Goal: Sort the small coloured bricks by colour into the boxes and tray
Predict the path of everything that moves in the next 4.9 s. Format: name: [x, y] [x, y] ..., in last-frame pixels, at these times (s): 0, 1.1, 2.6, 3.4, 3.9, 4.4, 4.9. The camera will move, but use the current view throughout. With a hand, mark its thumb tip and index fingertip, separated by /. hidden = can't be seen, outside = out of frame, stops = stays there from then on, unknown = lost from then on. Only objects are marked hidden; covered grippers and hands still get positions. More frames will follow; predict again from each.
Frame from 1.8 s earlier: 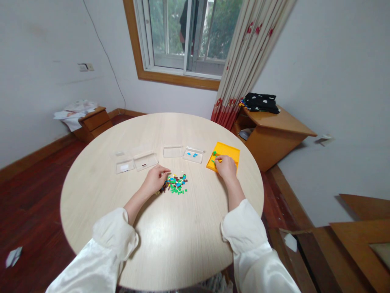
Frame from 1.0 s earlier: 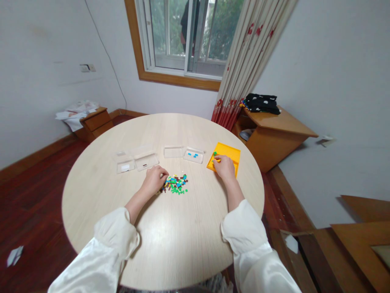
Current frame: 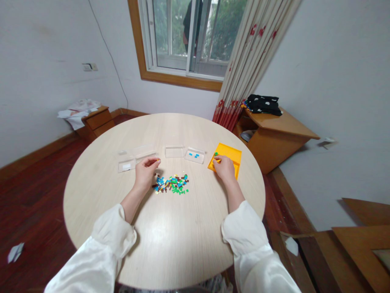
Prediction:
small white brick: [159, 160] [125, 161] [128, 166] [128, 166] [128, 166] [128, 166] hidden
small brown brick: hidden hidden hidden [184, 175] [175, 172] [175, 172] [154, 162]
left hand: [161, 161]/[159, 160] [125, 160]/[123, 162] [161, 168]/[161, 171] [166, 172]/[168, 173] [175, 174]/[175, 173] [173, 173]/[175, 173] [153, 163]/[155, 163]
right hand: [216, 160]/[214, 159] [215, 160]/[213, 159] [188, 169]/[183, 168] [186, 176]/[182, 177] [177, 173]/[175, 174] [175, 174]/[174, 174] [181, 176]/[179, 177]

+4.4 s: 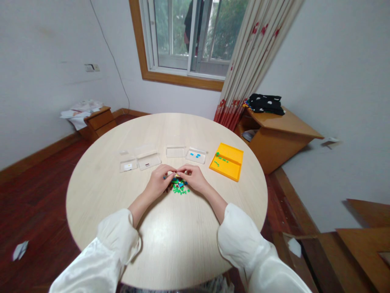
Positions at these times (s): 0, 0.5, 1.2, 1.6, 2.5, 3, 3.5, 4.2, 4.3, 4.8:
small brown brick: [176, 172] [155, 162] [147, 164] [147, 164] [148, 163] [148, 163] [148, 163] [148, 163] [148, 163] hidden
small brown brick: hidden hidden hidden [178, 178] [179, 178] [180, 177] [178, 172] [146, 159] [145, 159] [147, 162]
left hand: [175, 173]/[177, 173] [155, 163]/[156, 163] [145, 164]/[147, 163] [149, 162]/[150, 161] [176, 180]/[179, 181] [178, 179]/[179, 179] [176, 175]/[177, 175] [146, 159]/[146, 161] [145, 160]/[146, 160] [143, 161]/[143, 153]
right hand: [177, 174]/[175, 174] [183, 176]/[180, 177] [181, 180]/[179, 181] [182, 180]/[178, 180] [181, 179]/[179, 179] [182, 178]/[179, 179] [178, 173]/[178, 173] [180, 181]/[180, 180] stops

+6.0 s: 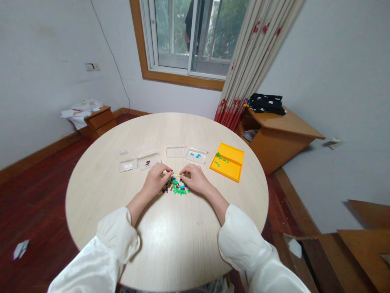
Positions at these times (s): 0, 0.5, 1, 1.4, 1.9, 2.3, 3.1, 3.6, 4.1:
small brown brick: [172, 172] [169, 168] [147, 159] hidden hidden hidden hidden hidden hidden
long brown brick: hidden hidden [181, 176] [181, 171] [176, 173] [150, 160] [139, 163] stops
small brown brick: hidden hidden hidden hidden hidden hidden [184, 178] [184, 170] [178, 172]
left hand: [172, 172]/[171, 174] [169, 169]/[168, 171] [146, 161]/[147, 159] [155, 162]/[156, 162] [177, 175]/[177, 177] [152, 160]/[153, 161] [145, 161]/[146, 163] [156, 163]/[156, 165] [176, 176]/[178, 175]
right hand: [180, 177]/[180, 177] [183, 181]/[181, 180] [181, 179]/[181, 178] [180, 174]/[178, 173] [176, 176]/[174, 175] [190, 172]/[185, 173] [185, 178]/[184, 181] [184, 171]/[181, 172] [181, 173]/[178, 173]

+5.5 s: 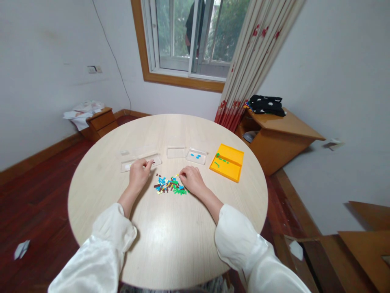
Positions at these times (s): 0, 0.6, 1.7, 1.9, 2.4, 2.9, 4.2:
small white brick: [179, 175] [175, 172] [131, 158] hidden hidden hidden hidden
small pale yellow brick: hidden hidden hidden [178, 175] [175, 173] [169, 170] [169, 173]
left hand: [152, 161]/[149, 170] [175, 175]/[176, 176] [131, 157]/[130, 168] [148, 161]/[147, 166] [175, 175]/[175, 176] [169, 170]/[167, 173] [169, 173]/[166, 176]

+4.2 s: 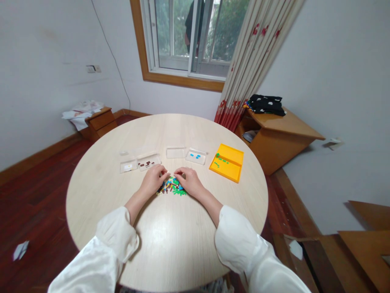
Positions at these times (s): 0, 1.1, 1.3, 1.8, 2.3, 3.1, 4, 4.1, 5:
small pale yellow brick: [168, 173] [177, 160] hidden hidden hidden hidden hidden hidden hidden
small brown brick: [175, 174] [181, 166] [181, 166] [151, 160] hidden hidden hidden hidden hidden
small blue brick: hidden hidden hidden hidden [174, 178] [194, 156] [203, 157] stops
flat green brick: hidden hidden hidden hidden hidden hidden hidden [177, 177] [187, 164]
left hand: [168, 173]/[166, 176] [176, 161]/[177, 164] [179, 168]/[181, 168] [151, 160]/[153, 160] [162, 166]/[164, 167] [172, 179]/[171, 181] [168, 178]/[171, 180] stops
right hand: [175, 175]/[173, 176] [182, 168]/[179, 168] [181, 167]/[180, 168] [179, 173]/[176, 174] [174, 180]/[173, 179] [194, 157]/[192, 156] [185, 168]/[180, 168] [177, 177]/[175, 178] [191, 164]/[186, 165]

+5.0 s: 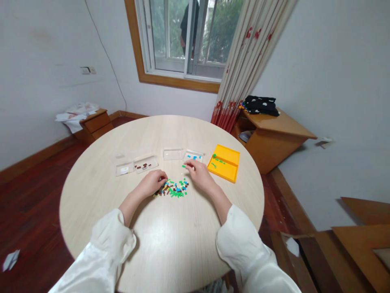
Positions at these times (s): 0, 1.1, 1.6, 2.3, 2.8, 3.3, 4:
flat green brick: [184, 166] [217, 162] [213, 164] stops
small green brick: hidden hidden hidden hidden hidden [183, 179] [188, 168]
left hand: [165, 180]/[168, 182] [165, 180]/[168, 182] [165, 180]/[167, 182] [167, 180]/[168, 182] [166, 172]/[158, 181] [171, 179]/[172, 181] [171, 183]/[174, 184]
right hand: [187, 166]/[183, 166] [220, 164]/[217, 165] [218, 165]/[210, 164] [221, 160]/[213, 157] [186, 175]/[180, 175] [186, 180]/[182, 181] [189, 169]/[186, 169]

